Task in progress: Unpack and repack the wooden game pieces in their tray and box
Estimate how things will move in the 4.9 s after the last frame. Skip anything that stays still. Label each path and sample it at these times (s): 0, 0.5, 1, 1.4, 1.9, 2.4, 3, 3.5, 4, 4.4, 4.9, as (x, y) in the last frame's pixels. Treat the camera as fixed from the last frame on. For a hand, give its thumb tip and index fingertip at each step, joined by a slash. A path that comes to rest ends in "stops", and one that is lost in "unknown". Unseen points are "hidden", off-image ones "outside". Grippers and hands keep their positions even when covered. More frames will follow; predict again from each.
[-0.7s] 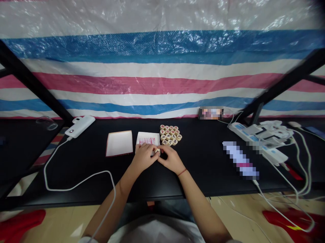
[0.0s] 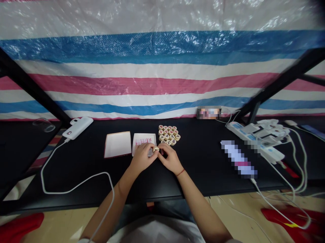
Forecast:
folded red-lined game board sheet: (144, 142) (144, 142) (144, 142) (144, 142) (144, 142) (144, 142) (144, 142) (141, 144) (143, 141) (175, 160) (174, 157)
round wooden game piece: (156, 148) (151, 143) (160, 152) (179, 143) stops
round wooden game piece: (158, 151) (179, 144) (179, 145) hidden hidden hidden hidden hidden hidden hidden hidden
left hand: (155, 150)/(155, 150) (151, 146)/(151, 141) (160, 154)/(162, 150) (148, 155)/(148, 151) (146, 155)/(146, 157) (148, 154)/(147, 155) (147, 154)/(147, 154) (142, 154)/(142, 154) (141, 155)/(142, 154) (139, 154)/(139, 149) (137, 155)/(137, 154)
right hand: (157, 152)/(156, 150) (181, 143)/(181, 144) (159, 152)/(158, 148) (180, 146)/(178, 141) (179, 145)/(179, 141) (179, 146)/(179, 140) (165, 145)/(167, 140) (144, 143)/(141, 140) (144, 137)/(143, 137) (175, 152)/(174, 151) (174, 158)/(170, 153)

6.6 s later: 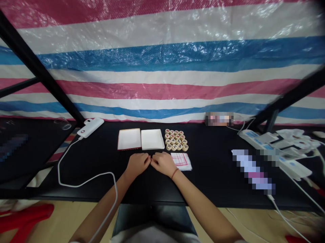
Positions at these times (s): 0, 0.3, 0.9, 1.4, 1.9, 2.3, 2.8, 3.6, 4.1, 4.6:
white square tray: (152, 139) (152, 139) (152, 139) (152, 139) (152, 139) (152, 141) (151, 146) (152, 146) (152, 147) (156, 155)
folded red-lined game board sheet: (181, 161) (181, 161) (181, 161) (181, 161) (182, 160) (179, 162) (148, 147) (145, 144) (147, 150) (147, 150)
left hand: (148, 157)/(146, 163) (149, 156)/(145, 163) (148, 156)/(144, 164) (148, 157)/(144, 164) (147, 155)/(145, 162) (148, 153)/(149, 153) (141, 152)/(142, 153) (139, 149)/(140, 144) (144, 153)/(143, 154) (146, 158)/(145, 156)
right hand: (152, 159)/(156, 164) (151, 158)/(155, 162) (150, 157)/(154, 163) (151, 157)/(154, 164) (165, 162)/(164, 160) (179, 163)/(177, 164) (148, 148)/(148, 149) (154, 140)/(153, 138) (165, 131)/(166, 132) (159, 134)/(158, 131)

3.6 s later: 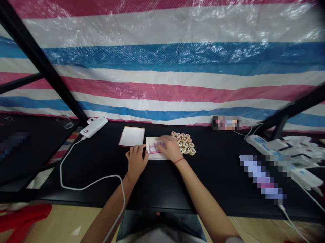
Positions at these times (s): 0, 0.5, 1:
white square tray: (158, 148) (158, 149) (163, 158)
folded red-lined game board sheet: (157, 148) (165, 157) (165, 157)
left hand: (145, 151)/(146, 146) (149, 155)/(149, 157) (152, 161)/(151, 159)
right hand: (160, 142)/(159, 139) (171, 133)/(172, 133) (166, 136)/(165, 133)

